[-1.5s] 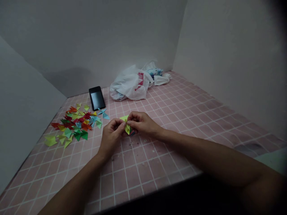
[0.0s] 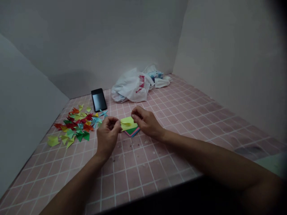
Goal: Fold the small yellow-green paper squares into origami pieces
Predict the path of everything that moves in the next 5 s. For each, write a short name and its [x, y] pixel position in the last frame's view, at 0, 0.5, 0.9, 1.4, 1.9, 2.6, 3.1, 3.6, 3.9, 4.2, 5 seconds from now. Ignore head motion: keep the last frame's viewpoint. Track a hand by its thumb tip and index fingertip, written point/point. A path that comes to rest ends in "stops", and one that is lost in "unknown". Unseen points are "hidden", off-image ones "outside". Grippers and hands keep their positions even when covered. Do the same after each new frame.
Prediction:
yellow-green origami piece: [126, 124] [127, 120] [128, 121] [127, 125] [128, 126] [129, 126] [128, 126] [127, 130] stops
left hand: [120, 121]/[118, 122] [124, 124]/[121, 126] [127, 127]/[125, 129] [126, 122]/[125, 123] [128, 123]/[126, 124] [128, 124]/[126, 124] [125, 123]/[126, 123] [124, 126]/[123, 130] [126, 125]/[125, 125] [125, 125]/[124, 128] [125, 123]/[126, 126]
right hand: [132, 117]/[132, 118] [130, 120]/[133, 120] [130, 120]/[130, 117] [128, 124]/[129, 123] [127, 124]/[128, 124] [127, 125]/[130, 123] [127, 125]/[130, 122] [127, 127]/[127, 127] stops

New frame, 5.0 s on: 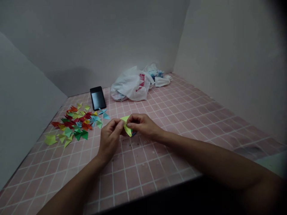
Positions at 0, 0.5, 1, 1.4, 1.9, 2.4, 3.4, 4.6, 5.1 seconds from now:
left hand: [124, 122]/[126, 125] [127, 122]/[126, 125] [130, 124]/[127, 125] [127, 123]/[127, 125] stops

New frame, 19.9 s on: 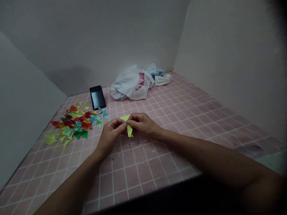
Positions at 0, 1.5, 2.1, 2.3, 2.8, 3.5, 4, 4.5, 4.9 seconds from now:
yellow-green origami piece: [129, 128] [126, 129] [127, 125] [127, 125] [130, 123] [124, 119] [124, 117] [124, 119] [125, 120]
left hand: [128, 123]/[127, 126] [124, 122]/[123, 124] [128, 122]/[125, 122] [128, 122]/[124, 121] [126, 123]/[126, 118] [124, 121]/[123, 120] [126, 122]/[123, 120] [122, 123]/[123, 121] [122, 124]/[122, 123]
right hand: [126, 122]/[129, 126] [124, 125]/[127, 126] [126, 122]/[130, 122] [126, 122]/[129, 123] [128, 123]/[130, 122] [124, 126]/[127, 123] [128, 122]/[129, 125] [128, 122]/[126, 121] [130, 121]/[127, 124]

